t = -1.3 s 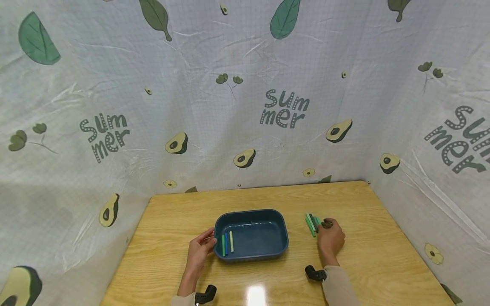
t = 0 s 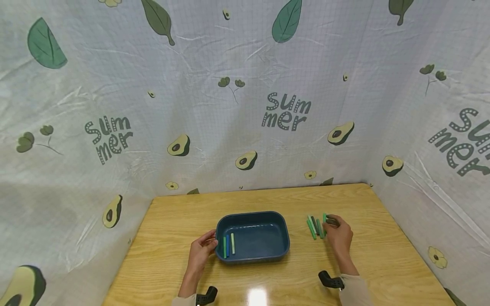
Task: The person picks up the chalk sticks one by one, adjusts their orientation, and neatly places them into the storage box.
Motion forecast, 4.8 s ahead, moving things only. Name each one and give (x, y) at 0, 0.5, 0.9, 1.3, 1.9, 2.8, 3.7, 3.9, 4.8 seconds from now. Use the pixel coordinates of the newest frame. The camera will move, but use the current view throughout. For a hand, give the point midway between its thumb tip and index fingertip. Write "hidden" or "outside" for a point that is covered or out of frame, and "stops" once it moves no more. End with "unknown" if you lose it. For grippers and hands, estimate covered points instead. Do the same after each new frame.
mint green chalk stick: (325, 221) (325, 220) (319, 218) (305, 218) (279, 219) (250, 232) (242, 241) (242, 241) (236, 244)
right hand: (322, 219) (323, 215) (318, 213) (304, 212) (278, 213) (248, 226) (240, 236) (240, 236) (243, 226)

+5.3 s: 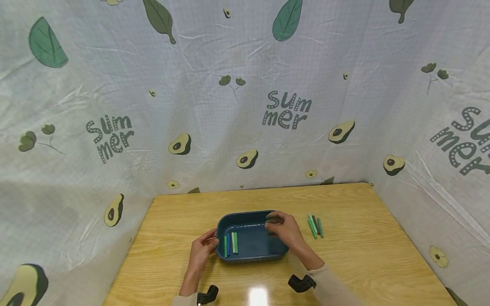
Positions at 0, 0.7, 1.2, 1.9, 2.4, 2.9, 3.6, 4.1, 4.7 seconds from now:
right hand: (263, 221) (300, 213) (314, 212) (322, 219) (321, 223) (320, 225) (318, 224) (321, 222) (318, 219)

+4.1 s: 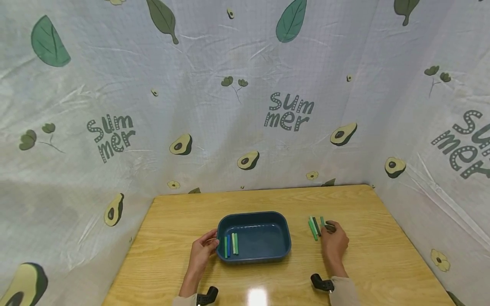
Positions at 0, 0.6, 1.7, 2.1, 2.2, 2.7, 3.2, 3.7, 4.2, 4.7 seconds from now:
gray-green chalk stick: (322, 224) (321, 223) (295, 214) (283, 215) (280, 215) (261, 222) (251, 230) (247, 237) (242, 244) (242, 244)
right hand: (322, 224) (320, 221) (294, 209) (282, 210) (278, 210) (259, 216) (249, 225) (244, 233) (246, 237) (249, 223)

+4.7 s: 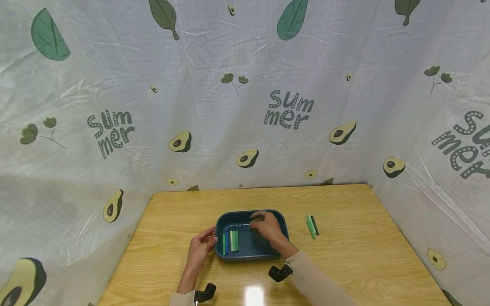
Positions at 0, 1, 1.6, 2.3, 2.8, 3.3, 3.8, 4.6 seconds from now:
right hand: (246, 221) (293, 209) (312, 211) (316, 220) stops

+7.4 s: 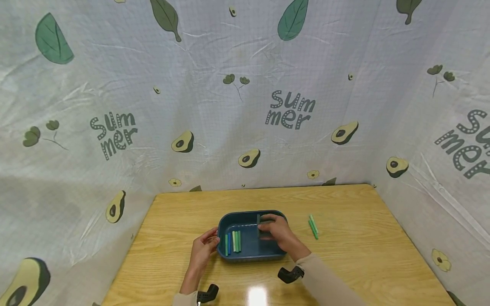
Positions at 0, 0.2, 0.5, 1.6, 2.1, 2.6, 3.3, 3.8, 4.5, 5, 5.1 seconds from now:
dark green chalk stick: (259, 225) (256, 228) (249, 233) (243, 241) stops
right hand: (257, 221) (254, 224) (248, 229) (253, 221) (273, 212) (295, 209) (312, 214) (316, 218) (315, 222) stops

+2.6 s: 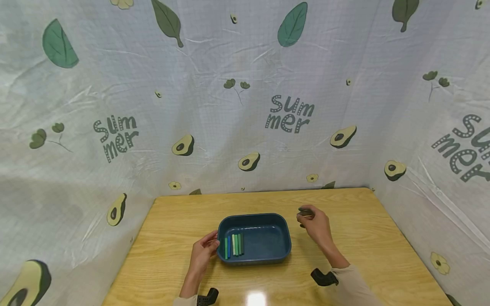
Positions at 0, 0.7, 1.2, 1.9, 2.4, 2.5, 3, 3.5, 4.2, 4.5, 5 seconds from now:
pale green chalk stick: (314, 227) (314, 227) (314, 227) (314, 227) (313, 225) (313, 225) (313, 224) (314, 222) (316, 216) (311, 216) (290, 219)
right hand: (295, 212) (312, 217) (315, 220) (315, 224) (313, 226) (313, 226) (312, 226) (313, 222) (314, 217) (309, 215) (289, 216)

